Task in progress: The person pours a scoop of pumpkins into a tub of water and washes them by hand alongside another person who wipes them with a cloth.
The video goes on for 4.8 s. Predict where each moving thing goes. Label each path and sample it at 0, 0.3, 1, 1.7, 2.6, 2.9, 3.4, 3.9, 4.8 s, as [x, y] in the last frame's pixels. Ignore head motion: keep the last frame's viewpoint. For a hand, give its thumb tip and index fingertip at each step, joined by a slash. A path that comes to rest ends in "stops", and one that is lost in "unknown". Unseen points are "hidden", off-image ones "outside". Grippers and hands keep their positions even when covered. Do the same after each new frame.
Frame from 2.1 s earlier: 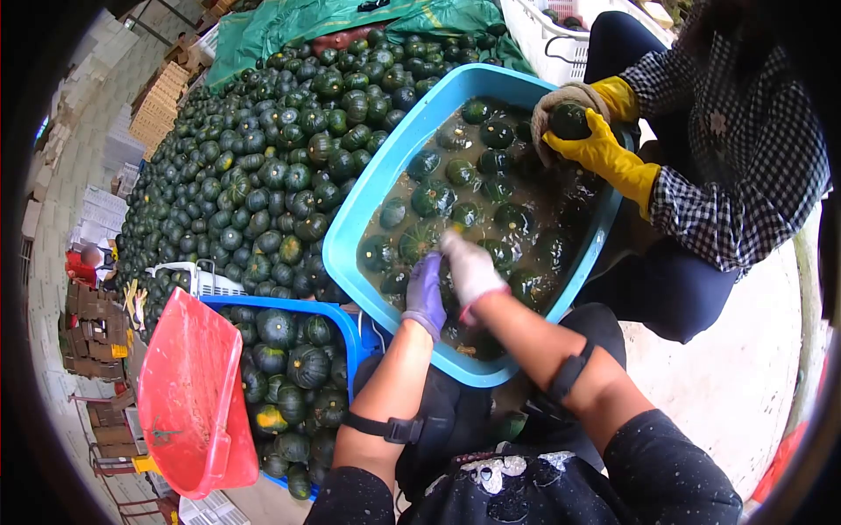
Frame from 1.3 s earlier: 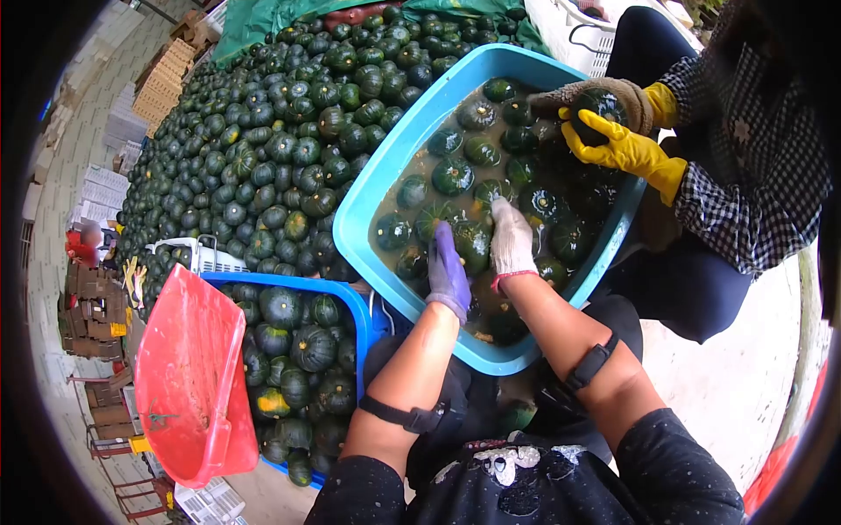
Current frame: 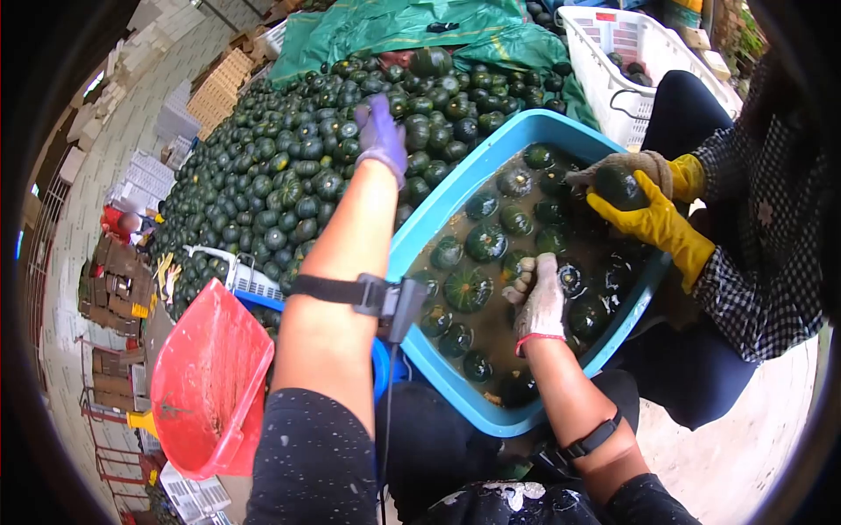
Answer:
striped green pumpkin: [468, 289] [468, 289] [468, 313] [487, 315] [495, 336] [483, 321] [475, 303] [470, 302] [468, 299]
left hand: [377, 95]/[378, 102] [478, 277]/[460, 265] [479, 302]/[462, 292] [490, 312]/[487, 297] [470, 298]/[478, 305] [448, 292]/[467, 293] [467, 288]/[453, 283] [453, 288]/[448, 288] [466, 290]/[444, 284]
right hand: [547, 252]/[527, 266] [574, 238]/[554, 246] [496, 303]/[494, 306] [506, 286]/[491, 282] [497, 289]/[483, 308] [506, 286]/[483, 290] [472, 293]/[488, 272] [478, 308]/[488, 270] [483, 294]/[490, 275]

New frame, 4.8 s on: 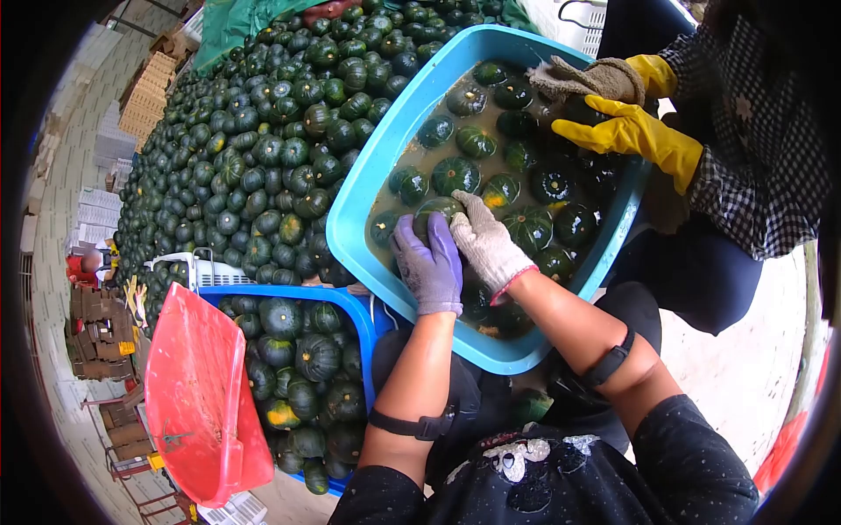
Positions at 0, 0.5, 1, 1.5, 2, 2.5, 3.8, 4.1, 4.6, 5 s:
striped green pumpkin: [442, 228] [436, 230] [457, 238] [449, 243] [469, 235] [477, 233] [209, 19] hidden hidden hidden
dark green pumpkin: hidden hidden hidden hidden hidden hidden hidden [460, 243] [469, 252] [493, 242]
left hand: [438, 216]/[410, 216] [412, 212]/[409, 215] [438, 212]/[433, 216] [426, 210]/[422, 218] [429, 211]/[454, 209] [436, 210]/[477, 204] [334, 139]/[328, 127] [476, 253]/[461, 210] [455, 224]/[472, 216] [481, 218]/[482, 206]
right hand: [457, 217]/[461, 196] [450, 228]/[447, 188] [459, 211]/[471, 193] [476, 230]/[460, 196] [498, 188]/[472, 193] [499, 180]/[486, 193] [564, 145]/[544, 148] [534, 157]/[522, 162] [466, 217]/[465, 206] [495, 186]/[477, 192]

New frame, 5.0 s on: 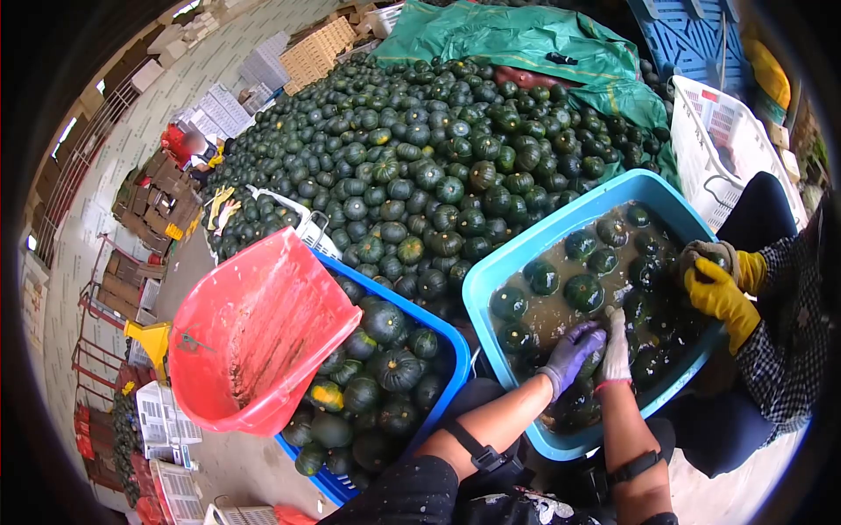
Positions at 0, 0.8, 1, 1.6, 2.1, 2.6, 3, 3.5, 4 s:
dark green pumpkin: [589, 352] [583, 345] [588, 350] [595, 322] hidden hidden hidden hidden hidden
green pumpkin with yellow patch: hidden hidden hidden hidden [592, 340] [584, 329] [579, 358] [591, 343] [582, 392]
left hand: [592, 330]/[594, 321] [586, 317]/[578, 322] [580, 314]/[585, 322] [580, 278]/[602, 292] [608, 339]/[602, 305] [581, 307]/[588, 305] [590, 328]/[577, 329] [577, 312]/[579, 312] [601, 338]/[603, 340]
right hand: [612, 311]/[594, 308] [600, 315]/[594, 320] [600, 321]/[585, 327] [659, 311]/[639, 319] [671, 302]/[652, 303] [614, 308]/[602, 307] [593, 318]/[585, 323] [613, 316]/[596, 313] [602, 333]/[594, 329]

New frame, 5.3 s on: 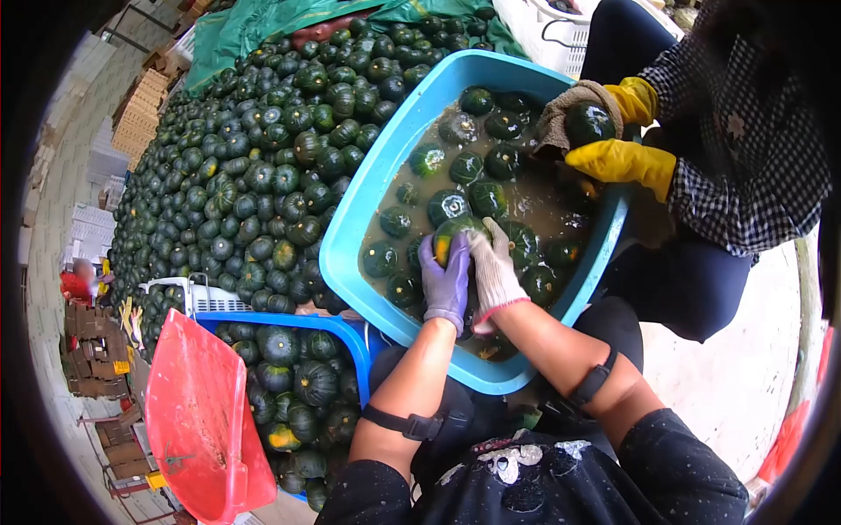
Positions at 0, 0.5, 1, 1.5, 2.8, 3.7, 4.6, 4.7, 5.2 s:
green pumpkin with yellow patch: [461, 245] [475, 263] [496, 331] [196, 77] hidden hidden hidden hidden hidden
striped green pumpkin: hidden hidden hidden [518, 242] [449, 268] [462, 283] [467, 269] [464, 262] [426, 240]
left hand: [456, 238]/[441, 233] [445, 234]/[464, 225] [497, 301]/[490, 283] [508, 239]/[501, 208] [406, 241]/[456, 228] [446, 247]/[452, 255] [418, 238]/[452, 228] [412, 241]/[446, 229] [409, 246]/[421, 219]
right hand: [486, 226]/[474, 224] [484, 226]/[480, 224] [530, 189]/[512, 198] [573, 160]/[549, 164] [457, 271]/[454, 227] [461, 245]/[466, 247] [501, 210]/[479, 226] [497, 219]/[475, 229] [537, 191]/[487, 185]

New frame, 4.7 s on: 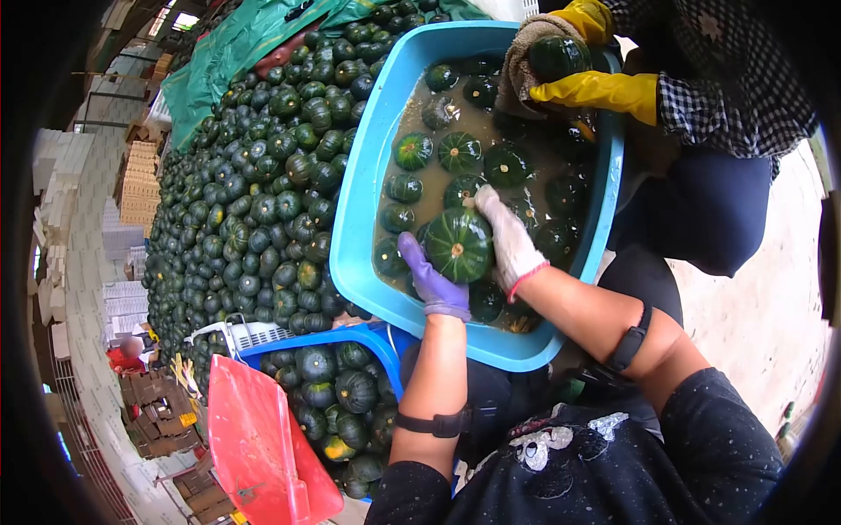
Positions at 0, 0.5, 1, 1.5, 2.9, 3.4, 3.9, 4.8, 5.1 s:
striped green pumpkin: [460, 245] [414, 235] [528, 297] [252, 32] hidden hidden hidden hidden hidden
dark green pumpkin: hidden hidden hidden [479, 249] [473, 244] [464, 246] [459, 241] hidden hidden
dark green pumpkin: hidden hidden hidden hidden hidden hidden hidden [481, 226] [450, 217]
left hand: [402, 238]/[436, 216] [396, 246]/[405, 215] [548, 294]/[516, 263] [494, 259]/[477, 218] [432, 228]/[454, 222] [421, 227]/[437, 224] [422, 229]/[448, 214] [494, 221]/[480, 193] [411, 202]/[447, 189]
right hand: [478, 194]/[463, 209] [509, 155]/[458, 162] [558, 126]/[530, 136] [527, 126]/[506, 141] [468, 201]/[468, 209] [462, 206]/[443, 230] [459, 214]/[458, 210] [527, 131]/[506, 148] [476, 185]/[466, 179]

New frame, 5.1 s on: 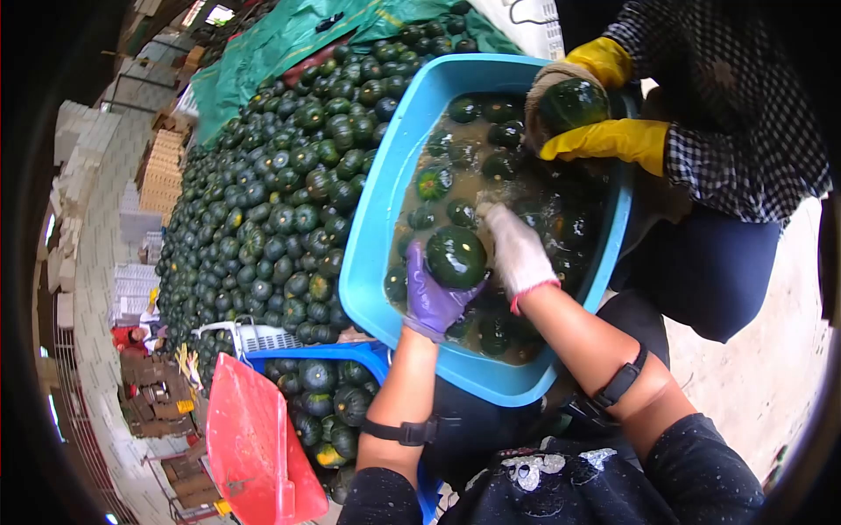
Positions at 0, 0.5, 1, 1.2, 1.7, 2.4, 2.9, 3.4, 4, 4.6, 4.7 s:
dark green pumpkin: [455, 257] [480, 302] [480, 264] [467, 289] [490, 294] [458, 267] [344, 128] hidden hidden hidden hidden
dark green pumpkin: hidden hidden hidden hidden hidden hidden hidden [493, 278] [448, 270] [481, 293] [482, 293]
left hand: [418, 241]/[455, 229] [464, 264]/[469, 255] [430, 261]/[459, 243] [436, 260]/[450, 265] [451, 257]/[476, 265] [417, 263]/[447, 246] [353, 175]/[359, 163] [498, 278]/[479, 253] [429, 263]/[430, 255] [466, 265]/[469, 276] [444, 259]/[463, 263]
right hand: [481, 230]/[474, 221] [461, 256]/[459, 245] [497, 223]/[484, 225] [451, 258]/[457, 253] [486, 242]/[473, 260] [460, 252]/[467, 243] [529, 181]/[512, 191] [508, 200]/[504, 203] [452, 274]/[456, 235] [481, 245]/[484, 261] [483, 237]/[472, 257]

